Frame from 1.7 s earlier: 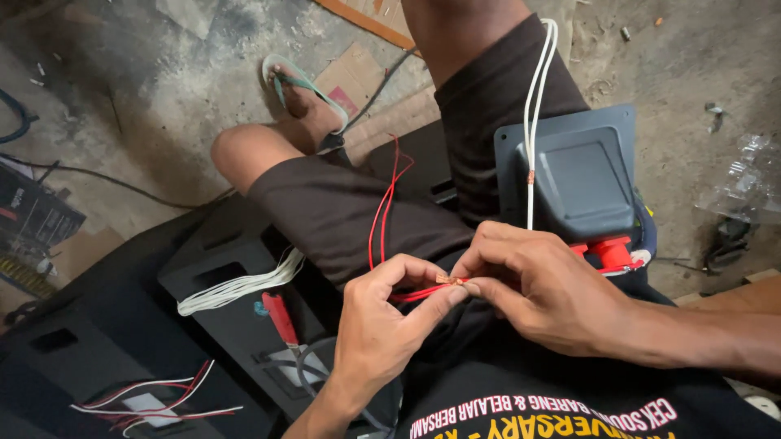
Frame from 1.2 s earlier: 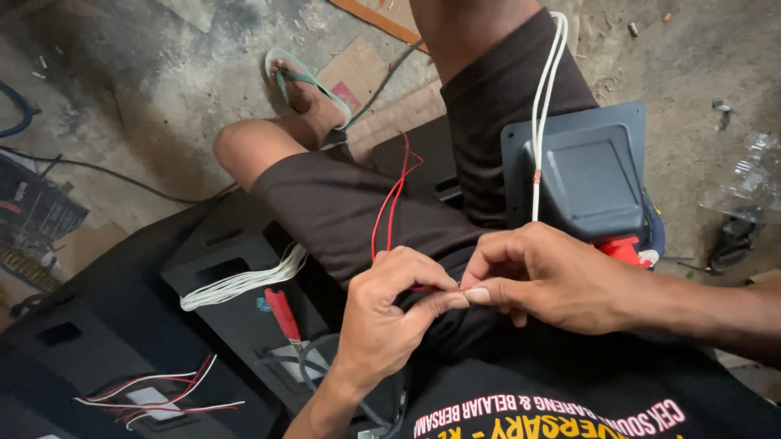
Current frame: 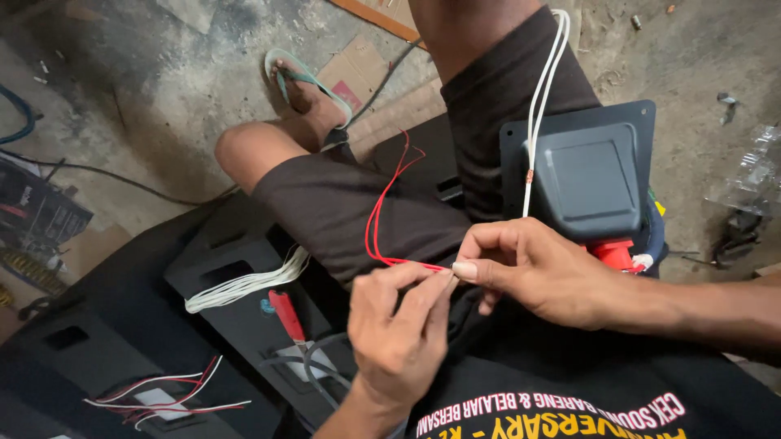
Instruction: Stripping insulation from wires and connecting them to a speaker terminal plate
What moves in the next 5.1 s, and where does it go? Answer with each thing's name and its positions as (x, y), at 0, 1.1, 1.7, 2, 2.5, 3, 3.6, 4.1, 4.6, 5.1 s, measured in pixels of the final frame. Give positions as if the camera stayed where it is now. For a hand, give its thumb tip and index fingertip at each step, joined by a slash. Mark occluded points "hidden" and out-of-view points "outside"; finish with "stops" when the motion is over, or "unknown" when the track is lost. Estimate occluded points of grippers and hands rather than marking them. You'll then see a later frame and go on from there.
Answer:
pair of red wires: (372, 229) (376, 212) (371, 221) (370, 225) (344, 222) (374, 209) (380, 209) (345, 233) (360, 239) (331, 252)
left hand: (447, 280)/(448, 270) (414, 287)/(423, 278) (428, 292)/(435, 283) (426, 289)/(432, 285) (434, 272)/(428, 278) (432, 267)/(421, 264) (422, 272)/(424, 266) (410, 305)/(404, 285) (410, 293)/(403, 303) (409, 307)/(398, 287)
right hand: (463, 272)/(470, 290) (464, 289)/(450, 291) (456, 287)/(442, 280) (456, 281)/(437, 274) (442, 270)/(440, 271) (440, 264)/(436, 268) (440, 266)/(443, 277) (447, 288)/(431, 290) (433, 283)/(442, 290) (436, 279)/(436, 281)

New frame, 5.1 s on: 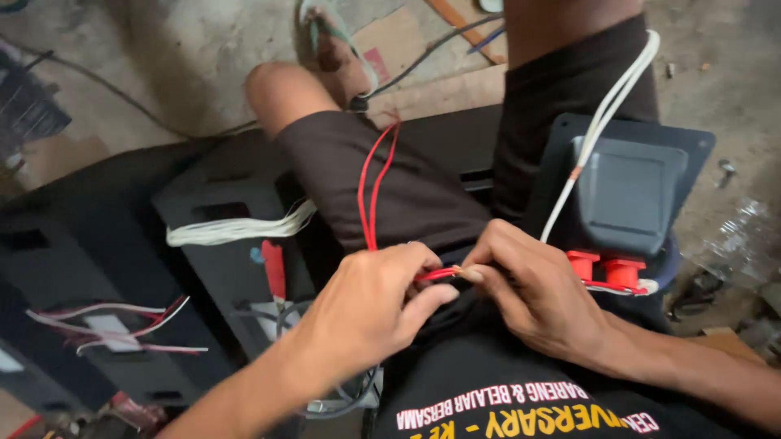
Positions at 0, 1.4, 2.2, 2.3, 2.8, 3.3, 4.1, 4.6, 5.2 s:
pair of red wires: (369, 222) (380, 214) (401, 203) (399, 201) (394, 203) (391, 202) (383, 213) (370, 197) (375, 213)
left hand: (440, 296)/(433, 274) (449, 288)/(456, 285) (445, 287)/(457, 253) (423, 268)/(445, 264) (448, 295)/(440, 308) (440, 309)/(429, 310) (440, 296)/(439, 296) (437, 267)/(451, 232) (435, 284)/(451, 258)
right hand: (473, 274)/(471, 276) (484, 308)/(466, 276) (486, 273)/(487, 288) (481, 283)/(477, 291) (478, 308)/(464, 293) (470, 313)/(459, 300) (474, 301)/(472, 297) (471, 286)/(481, 292) (477, 280)/(489, 279)

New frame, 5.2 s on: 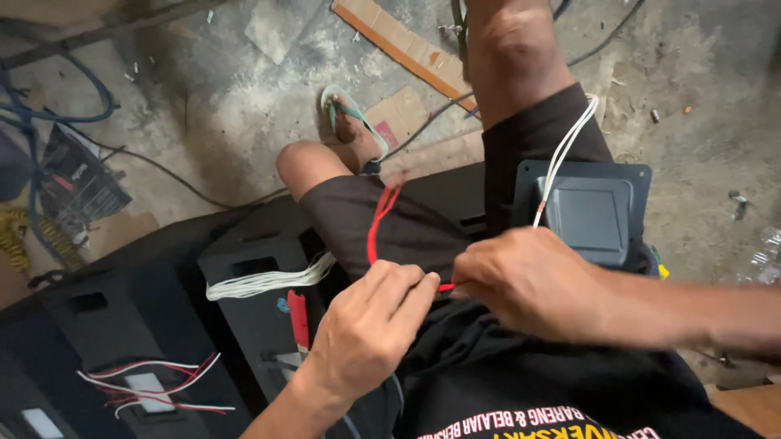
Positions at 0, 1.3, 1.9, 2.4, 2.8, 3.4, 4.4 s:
pair of red wires: (372, 238) (378, 226) (384, 231) (381, 232) (388, 234) (396, 237) (429, 246)
left hand: (426, 296)/(436, 271) (423, 303)/(435, 277) (421, 290)/(431, 269) (425, 286)/(433, 273) (429, 290)/(435, 274) (410, 283)/(408, 258) (445, 311)/(456, 271)
right hand: (469, 293)/(480, 291) (453, 302)/(472, 286) (462, 331)/(449, 277) (464, 302)/(459, 293) (464, 308)/(471, 301) (461, 310)/(471, 316) (497, 345)/(492, 323)

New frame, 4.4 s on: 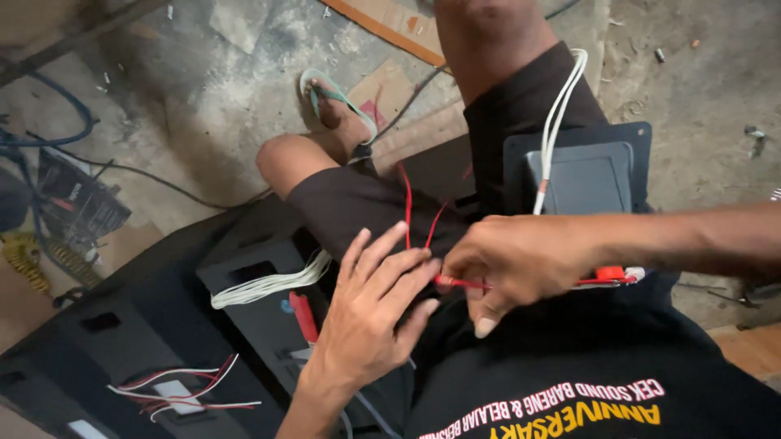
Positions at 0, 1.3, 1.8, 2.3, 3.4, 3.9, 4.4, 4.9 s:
pair of red wires: (410, 238) (377, 230) (370, 230) (374, 229) (367, 233) (359, 243) (376, 238) (369, 242)
left hand: (433, 302)/(437, 262) (428, 300)/(433, 279) (423, 291)/(430, 275) (428, 294)/(432, 289) (424, 300)/(426, 289) (412, 299)/(419, 267) (429, 296)/(428, 261) (426, 297)/(416, 295)
right hand: (491, 330)/(485, 307) (464, 299)/(452, 291) (458, 296)/(461, 290) (445, 315)/(459, 316) (448, 309)/(448, 304) (471, 295)/(469, 283) (470, 284)/(465, 279) (531, 200)/(513, 190)

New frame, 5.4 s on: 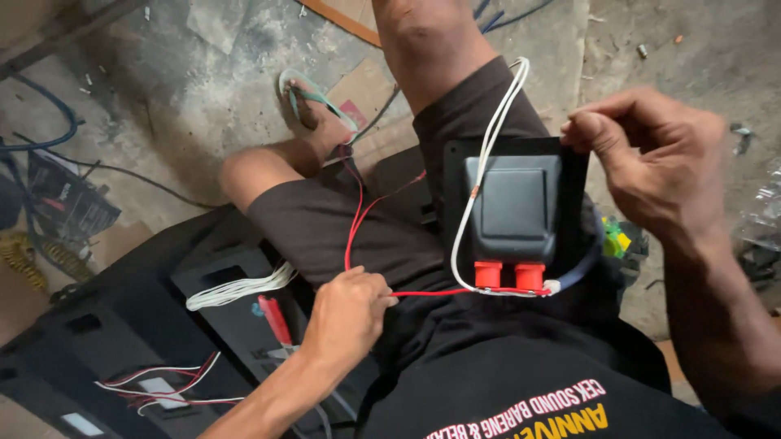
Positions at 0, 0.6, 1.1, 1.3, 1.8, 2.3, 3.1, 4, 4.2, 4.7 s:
pair of red wires: (350, 244) (350, 244) (350, 242) (352, 249) (357, 252) (370, 256) (356, 250) stops
black speaker terminal plate with leads: (512, 204) (518, 198) (525, 191) (526, 193) (523, 196) (522, 188) stops
left hand: (386, 301)/(386, 305) (392, 290)/(387, 293) (392, 309)/(388, 246) (393, 299)/(389, 276) (388, 292)/(398, 276) (386, 315)/(386, 310) (380, 277)/(386, 269) (382, 299)/(377, 267) (390, 287)/(390, 274) (387, 290)/(388, 281)
right hand: (574, 119)/(580, 114) (567, 125)/(570, 126) (581, 119)/(586, 116) (579, 122)/(581, 114) (573, 140)/(572, 136) (435, 304)/(418, 295) (417, 285)/(420, 276) (420, 284)/(419, 276) (422, 286)/(421, 279) (419, 287)/(414, 280)

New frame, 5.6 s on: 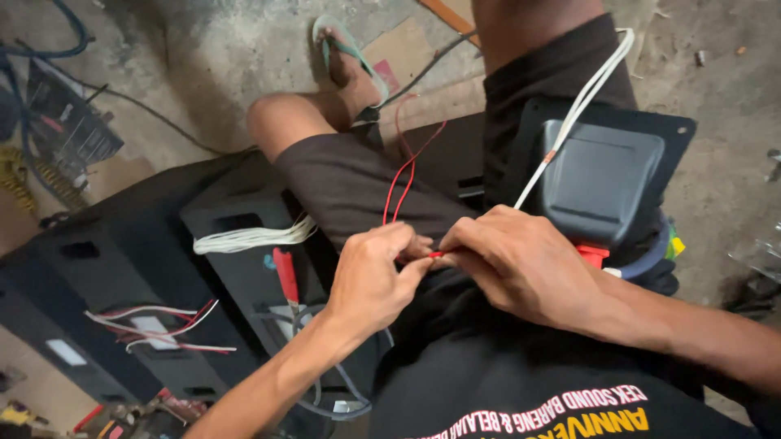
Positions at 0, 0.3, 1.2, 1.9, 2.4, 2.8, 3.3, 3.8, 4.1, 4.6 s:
pair of red wires: (393, 207) (390, 205) (387, 214) (391, 212) (390, 209) (376, 215) (367, 217) (390, 209) (382, 205) (394, 199)
left hand: (425, 264)/(416, 260) (436, 279)/(427, 226) (436, 251)/(426, 250) (431, 264)/(420, 266) (415, 255)/(413, 260) (423, 287)/(409, 209) (411, 251)/(413, 226) (416, 266)/(413, 263) (420, 265)/(412, 262) (417, 249)/(416, 246)

